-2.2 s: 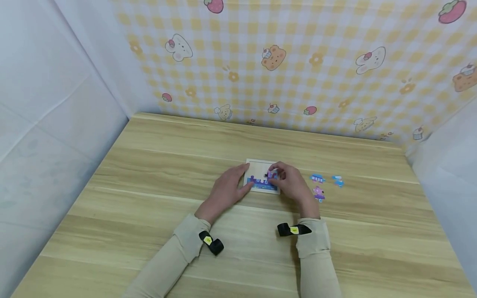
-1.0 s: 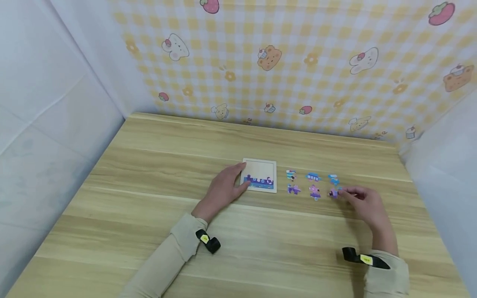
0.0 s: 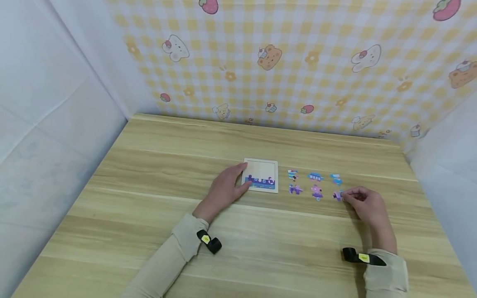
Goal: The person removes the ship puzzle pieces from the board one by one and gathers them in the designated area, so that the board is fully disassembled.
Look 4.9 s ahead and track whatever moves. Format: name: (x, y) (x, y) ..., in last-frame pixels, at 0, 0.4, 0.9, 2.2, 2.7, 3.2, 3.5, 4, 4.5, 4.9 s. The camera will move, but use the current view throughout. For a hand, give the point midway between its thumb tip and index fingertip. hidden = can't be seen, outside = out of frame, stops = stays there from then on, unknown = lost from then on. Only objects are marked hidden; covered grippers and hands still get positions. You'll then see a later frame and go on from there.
blue and purple corner puzzle piece: (250, 181) (250, 181) (250, 181) (251, 179) (251, 179) (251, 179) (251, 178) (254, 176) (295, 206) (295, 206)
right hand: (343, 196) (342, 185) (295, 177) (246, 181) (245, 181) (246, 181) (246, 180) (253, 173) (296, 205) (295, 206)

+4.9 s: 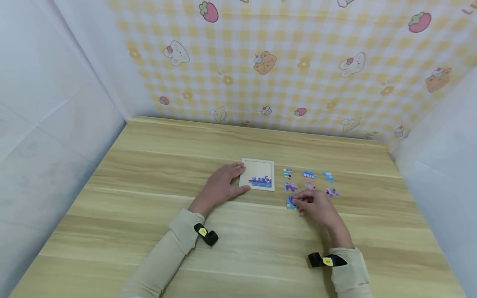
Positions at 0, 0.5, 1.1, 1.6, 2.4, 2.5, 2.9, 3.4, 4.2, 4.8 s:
ship hull puzzle piece: (258, 182) (258, 182) (258, 182) (258, 182) (256, 181) (256, 181) (255, 180) (255, 180) (256, 175) (309, 198)
right hand: (291, 202) (291, 201) (291, 202) (290, 199) (249, 183) (249, 183) (249, 183) (249, 182) (255, 173) (311, 198)

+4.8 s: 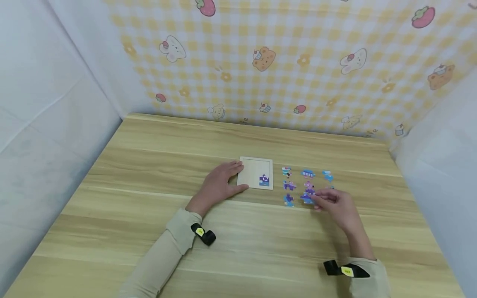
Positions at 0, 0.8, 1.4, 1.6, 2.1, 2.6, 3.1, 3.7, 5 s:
right hand: (311, 197) (313, 202) (314, 203) (314, 203) (316, 201) (304, 187) (269, 177) (262, 177) (261, 179)

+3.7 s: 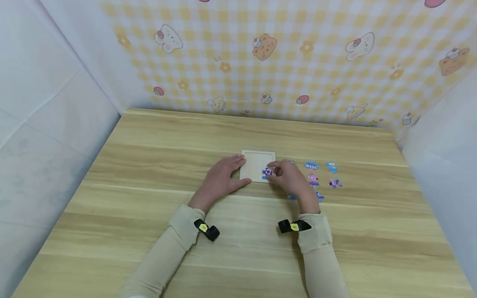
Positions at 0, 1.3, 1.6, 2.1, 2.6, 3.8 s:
lifebuoy corner puzzle piece: (267, 174) (267, 173) (267, 173) (267, 172) (324, 182) (341, 199)
right hand: (265, 172) (264, 174) (264, 174) (265, 169) (325, 182) (341, 199)

